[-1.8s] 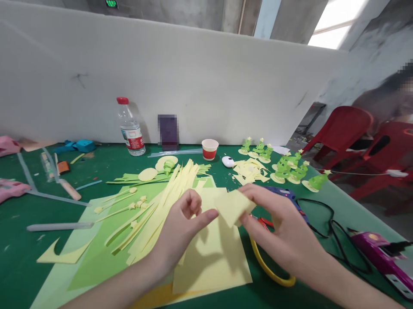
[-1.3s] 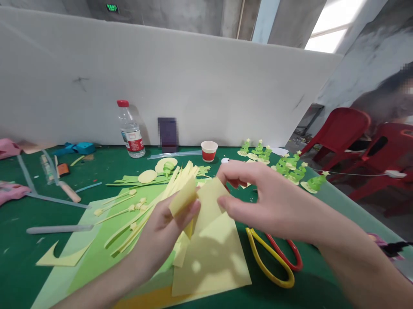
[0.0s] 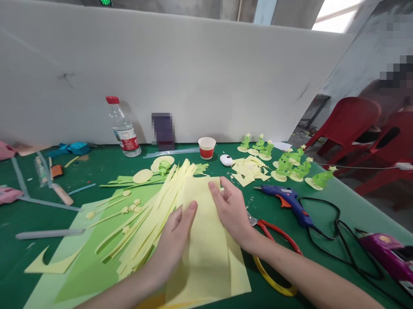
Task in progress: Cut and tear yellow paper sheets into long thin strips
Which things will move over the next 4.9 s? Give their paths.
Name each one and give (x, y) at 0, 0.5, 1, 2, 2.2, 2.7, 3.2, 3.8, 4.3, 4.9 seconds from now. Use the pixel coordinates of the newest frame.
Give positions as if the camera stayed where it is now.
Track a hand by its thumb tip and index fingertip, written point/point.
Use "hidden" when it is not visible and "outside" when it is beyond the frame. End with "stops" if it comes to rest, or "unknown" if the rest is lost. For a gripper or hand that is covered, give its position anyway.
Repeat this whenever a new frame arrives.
long yellow paper strip: (196, 227) (194, 234) (190, 228) (189, 208) (194, 201) (188, 184) (188, 182) (194, 200) (191, 199) (196, 208)
long yellow paper strip: (217, 232) (214, 236) (211, 229) (210, 206) (215, 206) (219, 190) (210, 180) (213, 187) (234, 175) (216, 194)
left hand: (199, 203)/(200, 221) (198, 201)/(192, 222) (194, 196)/(189, 217) (179, 186)/(188, 201) (195, 196)/(194, 208) (187, 191)/(190, 194) (188, 195)/(185, 204) (188, 193)/(190, 204) (188, 188)/(189, 201) (212, 234)/(203, 258)
right hand: (208, 183)/(221, 197) (210, 184)/(220, 199) (206, 181)/(214, 195) (212, 180)/(216, 197) (218, 174)/(223, 191) (221, 177)/(223, 194) (203, 184)/(205, 195) (206, 190)/(213, 207) (229, 164)/(226, 175) (209, 185)/(199, 193)

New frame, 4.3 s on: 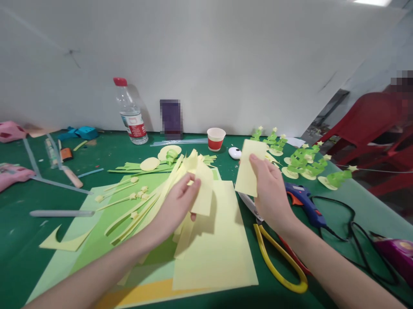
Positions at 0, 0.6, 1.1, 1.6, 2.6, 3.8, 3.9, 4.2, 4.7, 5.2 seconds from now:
long yellow paper strip: (203, 189) (205, 199) (201, 204) (202, 203) (194, 203) (224, 216) (215, 223) (204, 217) (218, 216) (203, 222)
long yellow paper strip: (250, 167) (227, 186) (224, 191) (232, 183) hidden hidden hidden hidden hidden hidden
large pale yellow paper sheet: (216, 239) (216, 239) (216, 239) (216, 239) (209, 258) (204, 263) stops
left hand: (200, 178)/(200, 191) (221, 225)/(211, 248) (221, 232)/(214, 246) (194, 219)/(178, 240) (187, 174)/(183, 187) (219, 213)/(248, 208) (233, 229)/(252, 216) (225, 230)/(242, 216) (225, 218)/(244, 208) (221, 224)/(220, 205)
right hand: (244, 156)/(240, 167) (220, 177)/(209, 184) (215, 183)/(207, 195) (224, 173)/(217, 178) (207, 217)/(203, 214) (229, 215)/(224, 225) (232, 214)/(220, 219) (221, 207)/(224, 212) (229, 205)/(226, 206) (222, 206)/(228, 213)

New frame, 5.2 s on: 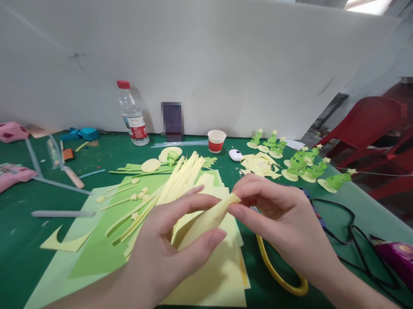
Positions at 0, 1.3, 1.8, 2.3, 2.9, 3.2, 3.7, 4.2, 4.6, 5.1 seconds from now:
long yellow paper strip: (205, 223) (203, 261) (204, 267) (209, 263) (197, 251) (198, 277) (208, 280) (208, 251) (206, 253) (200, 266)
left hand: (223, 225)/(221, 206) (216, 225)/(209, 243) (224, 224)/(209, 252) (224, 218)/(211, 243) (226, 216)/(224, 251) (229, 238)/(228, 292) (232, 250)/outside (234, 236)/(219, 262) (232, 238)/(215, 261) (233, 246)/(216, 268)
right hand: (224, 207)/(230, 214) (214, 227)/(223, 233) (213, 230)/(225, 237) (215, 239)/(233, 238) (216, 220)/(233, 221) (217, 232)/(241, 248) (226, 232)/(244, 249) (246, 199)/(268, 217) (246, 201)/(267, 220) (243, 227)/(254, 237)

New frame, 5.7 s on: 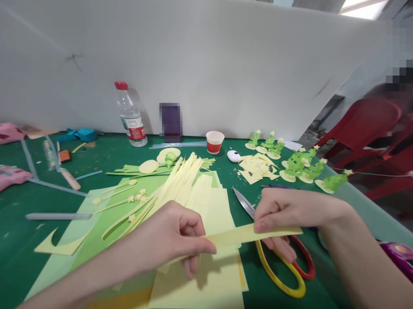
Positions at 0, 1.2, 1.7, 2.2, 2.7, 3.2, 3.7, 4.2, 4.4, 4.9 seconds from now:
long yellow paper strip: (229, 238) (226, 255) (228, 227) (219, 239) (221, 230) (223, 227) (231, 218) (221, 223) (231, 214) (218, 213)
left hand: (225, 256)/(202, 263) (223, 249)/(217, 287) (214, 236)/(205, 254) (219, 237)/(206, 273) (206, 205)/(210, 213) (215, 225)/(220, 233) (192, 193)/(193, 198) (211, 219)/(217, 230) (190, 187)/(193, 193) (211, 213)/(213, 228)
right hand: (248, 234)/(275, 256) (235, 250)/(260, 275) (254, 224)/(271, 253) (223, 242)/(234, 269) (223, 239)/(234, 273) (223, 231)/(238, 257) (232, 218)/(250, 251) (223, 224)/(236, 253) (233, 217)/(249, 247) (219, 210)/(213, 218)

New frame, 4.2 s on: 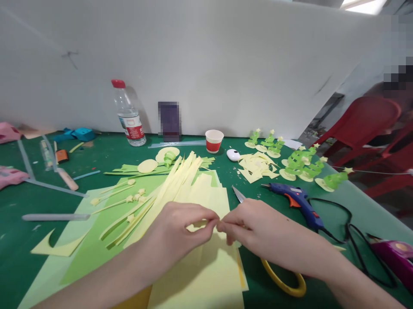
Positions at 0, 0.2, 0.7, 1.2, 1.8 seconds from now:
long yellow paper strip: (221, 222) (231, 214) (218, 213) (215, 211) (218, 228)
left hand: (210, 219)/(217, 230) (188, 186)/(191, 193) (210, 212)/(212, 228) (196, 203)/(197, 217) (210, 227)/(212, 251)
right hand: (222, 224)/(236, 253) (233, 217)/(249, 247) (218, 209)/(212, 218) (232, 212)/(231, 219) (222, 228)/(217, 235)

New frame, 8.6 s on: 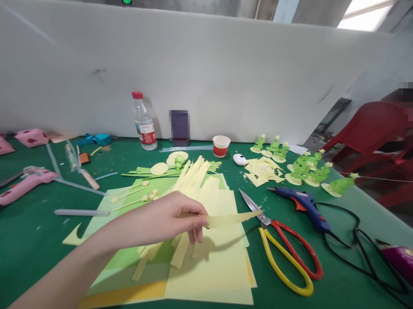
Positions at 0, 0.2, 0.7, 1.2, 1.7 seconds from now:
long yellow paper strip: (216, 221) (220, 221) (225, 213) (220, 204) (224, 206)
left hand: (210, 218)/(204, 247) (214, 220)/(210, 244) (220, 213)/(222, 220) (203, 199)/(203, 206) (215, 207)/(213, 212)

